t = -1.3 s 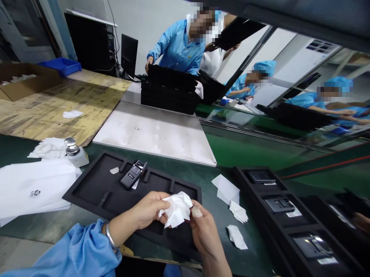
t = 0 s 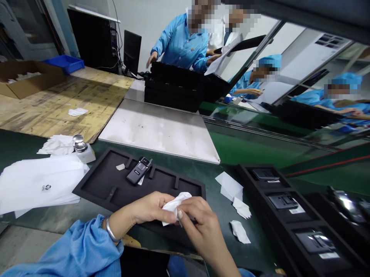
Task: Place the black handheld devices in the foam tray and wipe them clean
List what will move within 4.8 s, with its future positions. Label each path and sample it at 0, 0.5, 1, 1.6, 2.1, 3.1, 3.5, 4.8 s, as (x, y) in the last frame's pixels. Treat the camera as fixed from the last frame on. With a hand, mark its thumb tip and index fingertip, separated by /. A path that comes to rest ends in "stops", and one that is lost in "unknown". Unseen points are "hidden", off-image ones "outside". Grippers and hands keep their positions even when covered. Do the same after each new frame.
white wiping cloth: (176, 206) (176, 212) (177, 209) (177, 217) (174, 206) (169, 211) (166, 206) (143, 160)
left hand: (178, 219)/(182, 215) (169, 222)/(180, 219) (171, 199)/(180, 206) (161, 212)/(168, 208) (174, 211)/(173, 198) (167, 199)/(162, 204) (165, 194)/(168, 199) (135, 193)/(143, 183)
right hand: (181, 210)/(177, 213) (184, 189)/(181, 195) (186, 205)/(181, 198) (186, 220)/(187, 214) (186, 212)/(183, 201) (179, 207)/(177, 203) (173, 209)/(172, 198) (146, 159)/(137, 158)

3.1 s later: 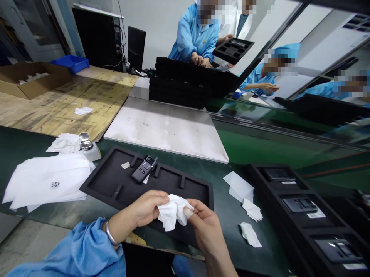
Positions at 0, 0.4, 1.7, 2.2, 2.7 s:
white wiping cloth: (175, 212) (172, 206) (148, 159) stops
left hand: (173, 199)/(168, 204) (171, 194)/(174, 199) (140, 192)/(148, 181) unknown
right hand: (186, 207)/(183, 203) (179, 209)/(178, 198) (151, 158)/(142, 157) (154, 160)/(146, 158) (153, 160)/(145, 160)

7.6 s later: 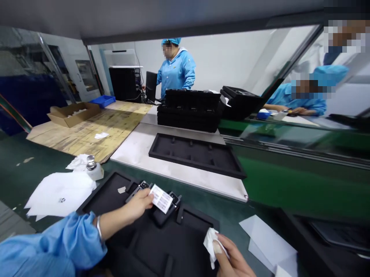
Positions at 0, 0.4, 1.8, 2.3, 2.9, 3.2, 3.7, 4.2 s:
white wiping cloth: (212, 245) (172, 228) (169, 223) (180, 226) (187, 230) (195, 237) (168, 222) (156, 218)
black handheld device: (165, 211) (165, 211) (165, 211) (165, 211) (171, 212) (152, 229) stops
white barcode label: (161, 199) (156, 204) (159, 211) (152, 211) (153, 209) stops
left hand: (160, 191)/(158, 197) (151, 205)/(156, 206) (153, 217)/(153, 214) (145, 208)/(147, 204) (169, 222)/(166, 186) (148, 240)/(152, 202) (145, 241)/(155, 213) (144, 241)/(155, 214)
right hand: (213, 242)/(214, 238) (170, 224)/(171, 216) (168, 219)/(171, 213) (180, 223)/(183, 218) (191, 229)/(194, 224) (196, 236)/(198, 229) (175, 224)/(162, 217) (163, 220)/(152, 216)

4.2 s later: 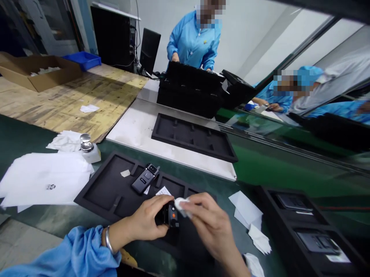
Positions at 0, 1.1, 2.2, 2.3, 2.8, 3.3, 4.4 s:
white wiping cloth: (182, 206) (204, 213) (177, 173) (186, 167) (186, 181) (187, 182) (173, 195)
black handheld device: (168, 215) (177, 191) (173, 190) stops
left hand: (162, 225)/(174, 200) (177, 200)/(176, 176) (175, 229)/(179, 211) (176, 229)/(179, 211) (176, 226)/(177, 214) (174, 226)/(177, 213) (171, 231)/(174, 218)
right hand: (190, 208)/(178, 204) (212, 212)/(207, 206) (187, 175)/(179, 174) (190, 169)/(183, 168) (197, 183)/(184, 185) (196, 184)/(183, 188) (180, 202)/(169, 195)

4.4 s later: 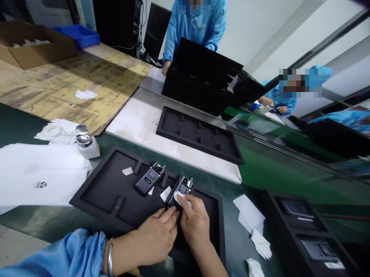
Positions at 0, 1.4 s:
left hand: (177, 238)/(180, 222) (148, 220)/(154, 215)

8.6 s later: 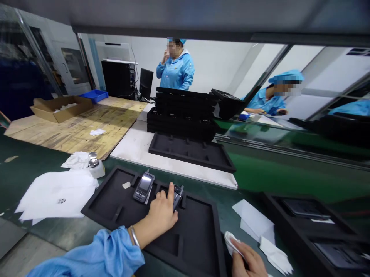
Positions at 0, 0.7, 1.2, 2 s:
black handheld device: (176, 199) (170, 192) (169, 198) (167, 194)
left hand: (175, 212)/(171, 183) (165, 186)/(176, 194) (162, 237)/(169, 221) (165, 240)/(168, 216)
right hand: (237, 249)/(233, 240) (230, 242)/(230, 241) stops

